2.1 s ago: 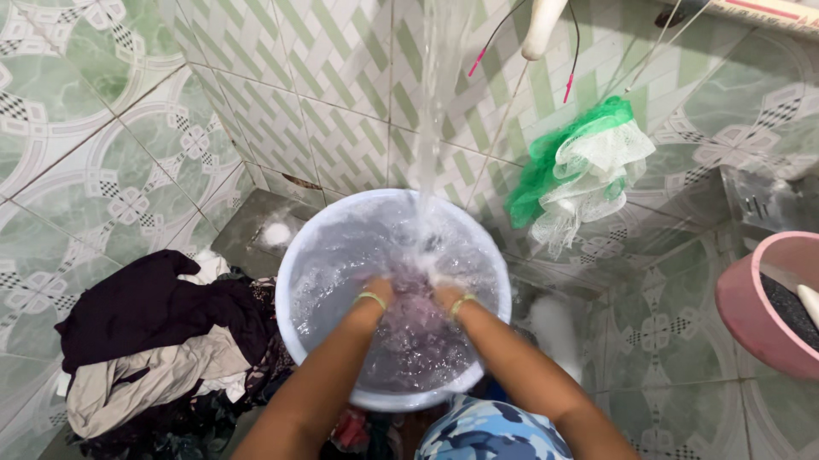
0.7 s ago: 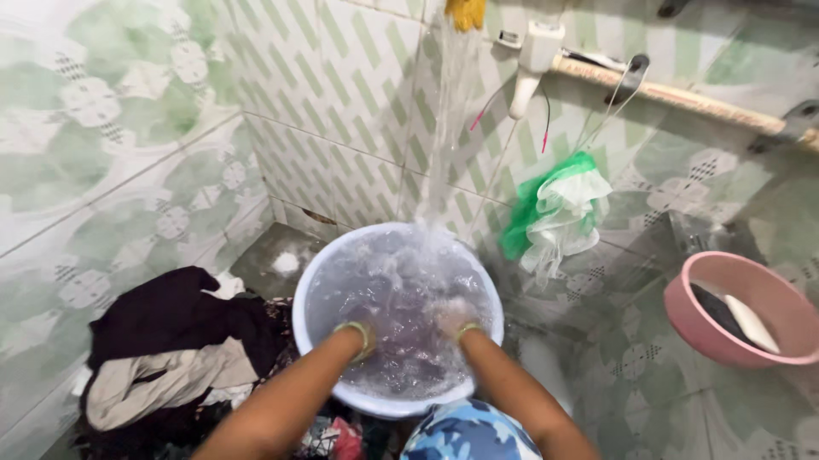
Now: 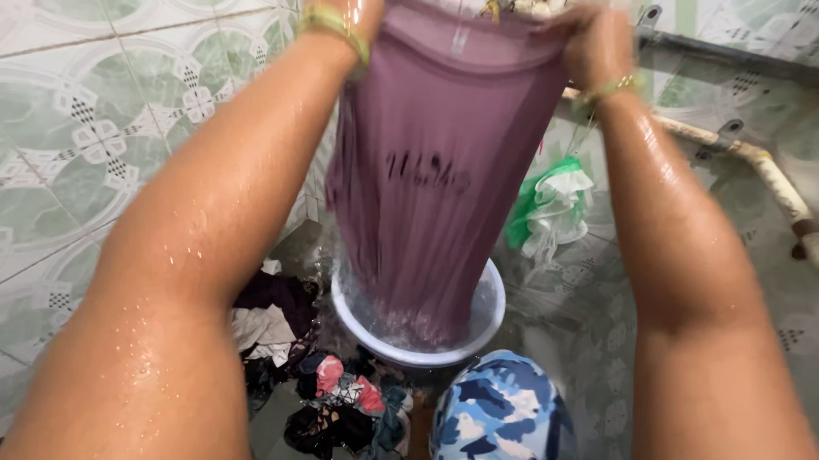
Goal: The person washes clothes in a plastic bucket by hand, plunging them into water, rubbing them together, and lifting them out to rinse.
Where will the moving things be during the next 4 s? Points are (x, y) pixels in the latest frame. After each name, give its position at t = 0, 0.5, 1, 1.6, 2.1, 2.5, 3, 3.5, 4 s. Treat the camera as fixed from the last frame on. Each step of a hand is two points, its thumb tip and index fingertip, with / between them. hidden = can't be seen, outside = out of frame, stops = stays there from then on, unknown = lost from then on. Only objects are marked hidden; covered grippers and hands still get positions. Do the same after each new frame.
mauve printed T-shirt: (433, 172) (417, 240) (418, 287) (416, 275) (422, 295) (417, 279) (422, 296) (413, 281) (414, 283)
left hand: (364, 39)/(366, 37) (378, 196)/(389, 186) (406, 303)/(410, 287) (395, 246)/(394, 239) (400, 292)/(400, 287) (394, 261)/(397, 259) (395, 282)/(397, 280) (390, 289)/(391, 285) (391, 284)/(390, 278)
right hand: (571, 39)/(546, 37) (485, 213)/(472, 199) (431, 324)/(424, 318) (433, 280)/(432, 262) (432, 306)/(431, 295) (438, 284)/(438, 263) (441, 300)/(439, 286) (450, 305)/(447, 294) (446, 285)/(447, 291)

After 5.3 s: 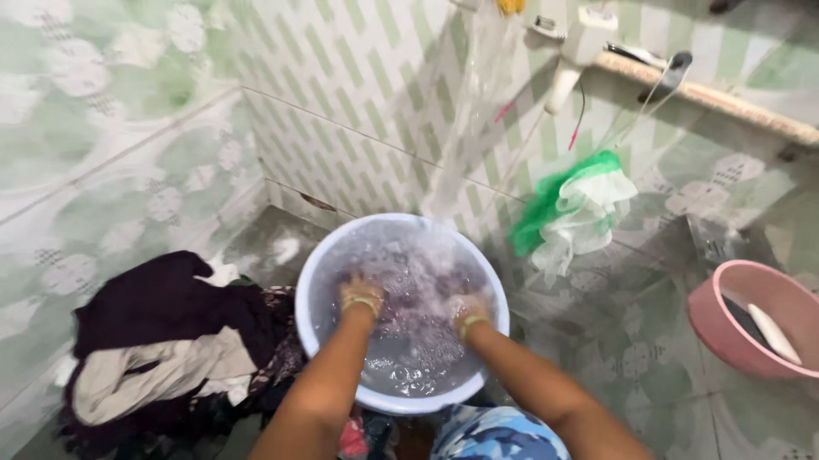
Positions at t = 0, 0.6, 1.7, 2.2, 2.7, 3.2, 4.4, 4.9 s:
mauve printed T-shirt: (412, 296) (378, 369) (205, 326) (30, 391) outside outside outside hidden
dark purple garment: (166, 300) (166, 300) (166, 300) (166, 300) (166, 300) (166, 300) (166, 300) (207, 280)
left hand: (371, 299)/(372, 283) (323, 339)/(339, 328) (118, 301)/(113, 281) outside outside outside (195, 337)/(167, 323) (173, 278)/(154, 272)
right hand: (453, 317)/(450, 305) (347, 342)/(339, 315) (306, 316)/(310, 302) (295, 370)/(298, 343) (317, 361)/(331, 336) (307, 371)/(318, 340) (315, 361)/(334, 342) (317, 348)/(338, 340)

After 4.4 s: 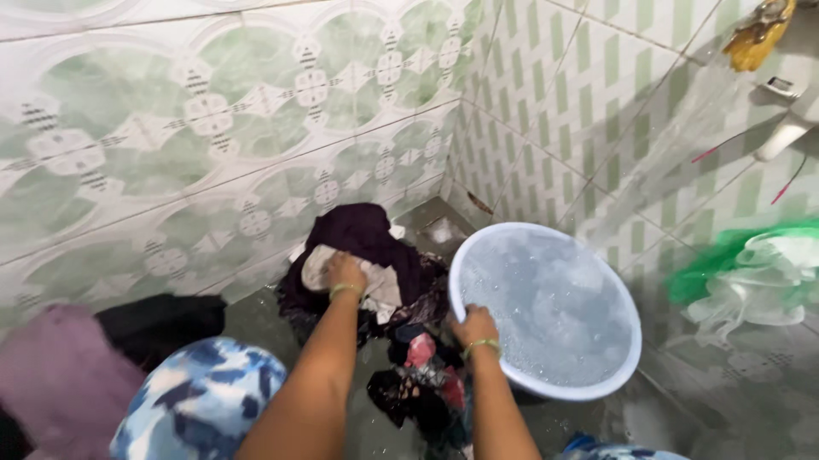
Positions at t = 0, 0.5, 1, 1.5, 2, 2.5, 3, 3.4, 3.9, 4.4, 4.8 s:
dark purple garment: (362, 236) (379, 229) (486, 150) (514, 288) (527, 290) (541, 310) (563, 307) (538, 319) (550, 299) (558, 300) (545, 319)
left hand: (363, 270)/(349, 253) (363, 222)/(352, 215) (494, 80)/(486, 63) (524, 305)/(510, 259) (515, 327)/(534, 296) (527, 302)/(534, 296) (555, 304)/(561, 280) (518, 332)/(528, 319) (554, 280)/(556, 280) (526, 259)/(526, 251) (524, 278)/(531, 266)
right hand: (449, 318)/(465, 311) (452, 309)/(468, 310) (456, 308)/(480, 295) (555, 294)/(568, 284) (549, 349)/(537, 309) (540, 329)/(543, 326) (581, 325)/(586, 299) (574, 346)/(567, 336) (538, 327)/(543, 331) (600, 303)/(622, 289) (554, 353)/(561, 343)

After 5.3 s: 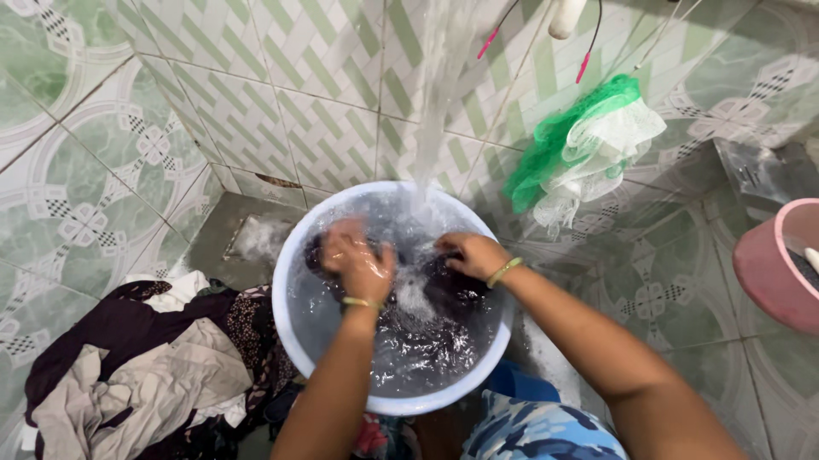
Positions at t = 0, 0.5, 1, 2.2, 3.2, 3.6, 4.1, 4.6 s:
dark purple garment: (416, 284) (389, 278) (398, 258) (397, 269) (431, 258) (427, 288) (405, 289) (417, 295)
left hand: (383, 238)/(342, 218) (386, 289)/(382, 285) (337, 247)/(344, 239) (412, 308)/(408, 295) (405, 260)/(395, 255) (399, 249)/(397, 248) (327, 230)/(315, 229) (392, 243)/(388, 231)
right hand: (447, 264)/(439, 250) (458, 261)/(445, 256) (484, 232)/(485, 222) (449, 314)/(457, 303) (480, 194)/(476, 184) (460, 244)/(470, 247) (450, 266)/(451, 258) (448, 267)/(446, 248)

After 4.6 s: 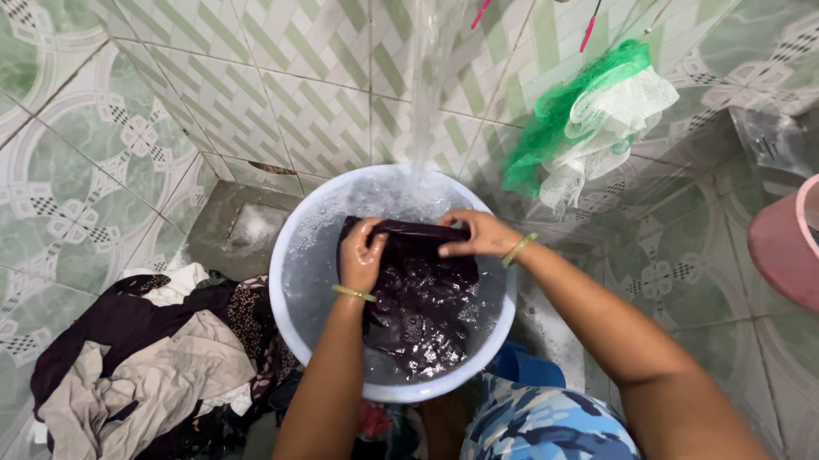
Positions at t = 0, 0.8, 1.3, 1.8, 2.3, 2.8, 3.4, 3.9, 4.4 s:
dark purple garment: (416, 284) (401, 299) (411, 289) (401, 280) (397, 272) (404, 271) (408, 269) (412, 280) (409, 282)
left hand: (388, 231)/(383, 219) (390, 251)/(369, 245) (394, 276)/(388, 262) (358, 238)/(365, 224) (355, 236)/(362, 220) (348, 227)/(348, 217) (394, 265)/(386, 243) (385, 280)/(376, 281) (380, 242)/(380, 247)
right hand: (447, 255)/(445, 235) (433, 284)/(429, 250) (428, 283)/(419, 263) (447, 254)/(453, 252) (435, 279)/(440, 271) (448, 233)/(431, 224) (442, 284)/(438, 243) (424, 273)/(431, 266) (422, 258)/(415, 243)

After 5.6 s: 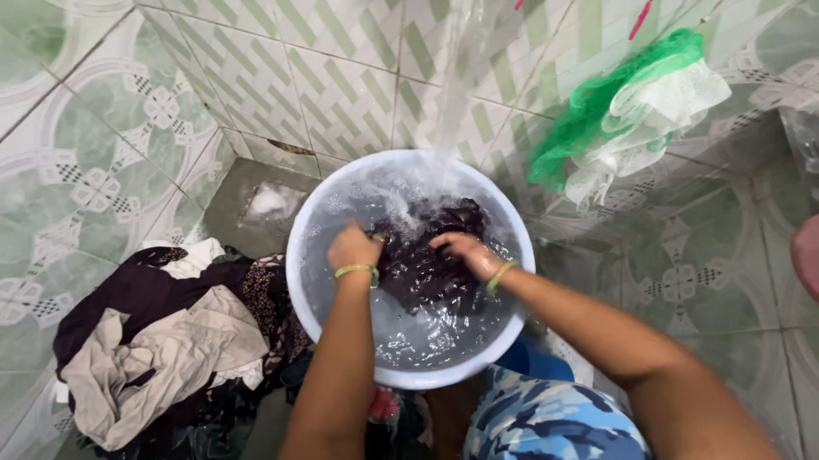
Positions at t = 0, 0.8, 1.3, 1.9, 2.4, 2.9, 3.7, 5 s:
dark purple garment: (425, 253) (422, 242) (430, 252) (417, 251) (420, 254) (429, 241) (416, 243) (400, 242)
left hand: (380, 238)/(358, 236) (415, 251)/(395, 241) (376, 241)/(370, 240) (354, 197)/(338, 186) (457, 269)/(453, 239) (395, 208)/(392, 202) (412, 254)/(400, 227) (435, 246)/(427, 214)
right hand: (448, 243)/(432, 243) (439, 289)/(436, 259) (482, 232)/(471, 235) (468, 236)/(448, 208) (485, 265)/(483, 220) (504, 196)/(495, 190) (489, 219)/(495, 199) (469, 229)/(463, 216)

